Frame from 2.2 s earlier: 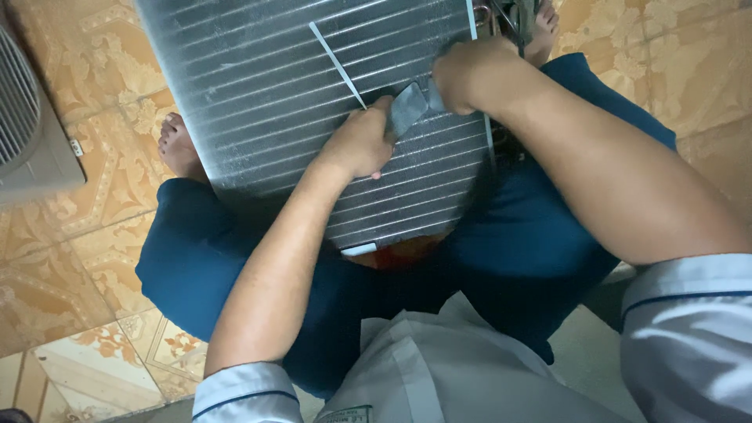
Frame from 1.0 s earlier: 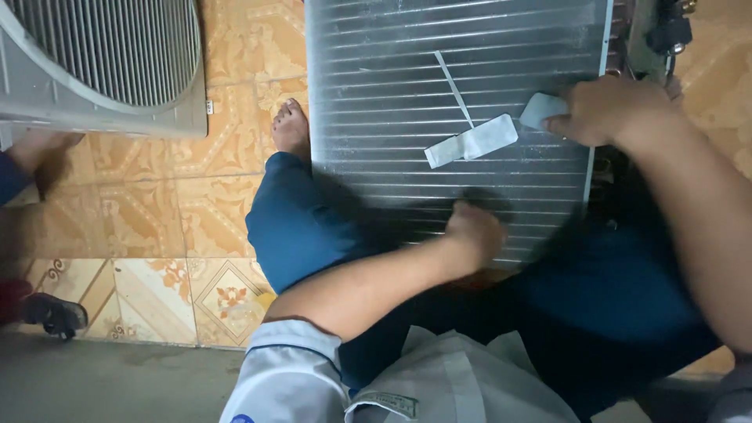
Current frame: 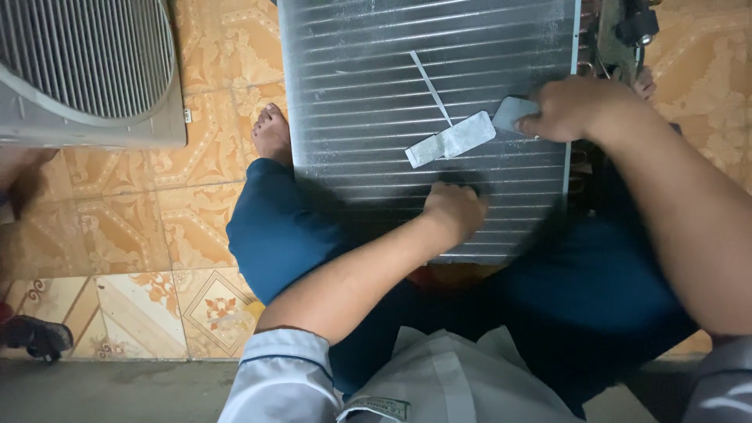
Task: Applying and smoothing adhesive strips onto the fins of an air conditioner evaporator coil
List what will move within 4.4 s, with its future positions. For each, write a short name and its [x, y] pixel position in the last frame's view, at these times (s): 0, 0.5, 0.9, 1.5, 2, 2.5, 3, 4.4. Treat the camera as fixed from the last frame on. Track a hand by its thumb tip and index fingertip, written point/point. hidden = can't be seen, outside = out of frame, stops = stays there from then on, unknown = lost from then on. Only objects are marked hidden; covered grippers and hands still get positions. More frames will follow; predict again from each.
grey flat scraper: [515, 115] [515, 119] [520, 118] [520, 113] [520, 112] [528, 108] [535, 143] [504, 135]
flat silver metal plate: [451, 140] [451, 140] [459, 140] [475, 180] [497, 191] stops
thin metal tweezers: [431, 88] [431, 88] [431, 88] [431, 88] [429, 95] [475, 121] hidden [416, 171]
left hand: [469, 220]/[472, 207] [458, 202]/[460, 194] [423, 152]/[417, 143] [432, 177]/[435, 174] [435, 130]/[448, 114] [482, 140]/[490, 129] [472, 158]/[470, 153] [476, 162]/[477, 164]
right hand: [524, 124]/[551, 122] [528, 129]/[549, 121] [540, 127]/[556, 124] [542, 123]/[555, 119] [542, 122]/[554, 117] [556, 119]/[559, 103] [578, 154]/[562, 151] [537, 149]/[538, 152]

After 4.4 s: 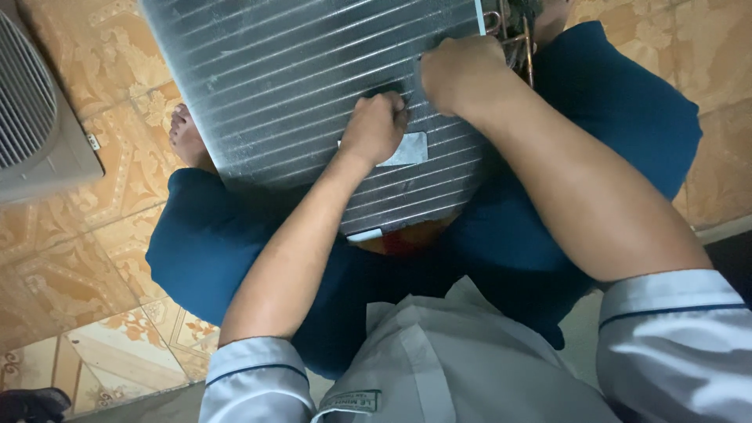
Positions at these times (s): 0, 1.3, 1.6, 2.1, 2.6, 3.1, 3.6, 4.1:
thin metal tweezers: [342, 143] hidden hidden [330, 149] [329, 142] [329, 137] stops
left hand: [399, 117]/[402, 119] [396, 119]/[397, 114] [393, 116]/[399, 108] [373, 118]/[378, 121] [371, 112]/[374, 118] [373, 107]/[376, 110] stops

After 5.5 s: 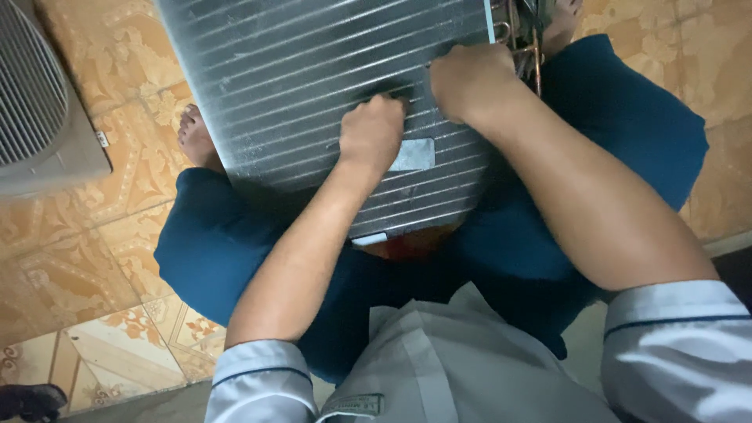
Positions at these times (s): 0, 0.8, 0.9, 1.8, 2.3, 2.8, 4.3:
thin metal tweezers: hidden [338, 152] [338, 152] hidden hidden [403, 85] [384, 63]
left hand: [382, 120]/[389, 124] [382, 126]/[387, 130] [383, 126]/[386, 129] [379, 119]/[381, 117] [371, 117]/[380, 112] [377, 117]/[401, 112] [395, 78]/[396, 72]

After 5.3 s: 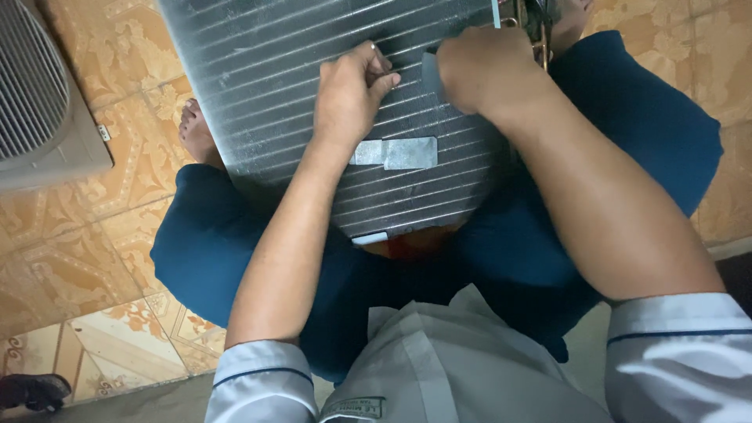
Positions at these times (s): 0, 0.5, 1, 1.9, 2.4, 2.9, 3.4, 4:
thin metal tweezers: [382, 61] [377, 53] [376, 56] [391, 59] [394, 62] [392, 70] [397, 66] [400, 73]
left hand: [392, 76]/[382, 78] [388, 75]/[391, 56] [388, 79]/[396, 57] [399, 81]/[400, 62] [395, 88]/[398, 79] [396, 89]/[401, 78] [412, 92]/[411, 81] [412, 86]/[415, 77]
right hand: [469, 70]/[473, 75] [468, 79]/[471, 78] [479, 87]/[475, 84] [487, 89]/[486, 92] [474, 76]/[481, 85] [481, 88]/[480, 90] [478, 78]/[475, 74] [472, 82]/[474, 79]

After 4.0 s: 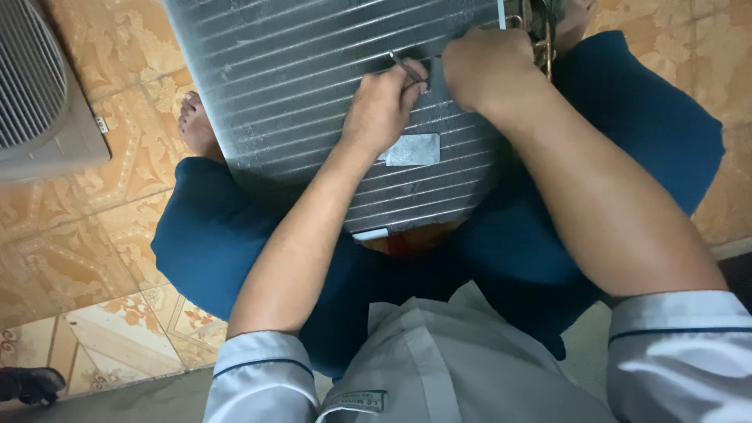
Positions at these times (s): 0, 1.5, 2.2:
grey flat scraper: [437, 78] [437, 75] [439, 22]
right hand: [479, 80]/[480, 77] [477, 75]/[474, 73] [475, 51]/[474, 26]

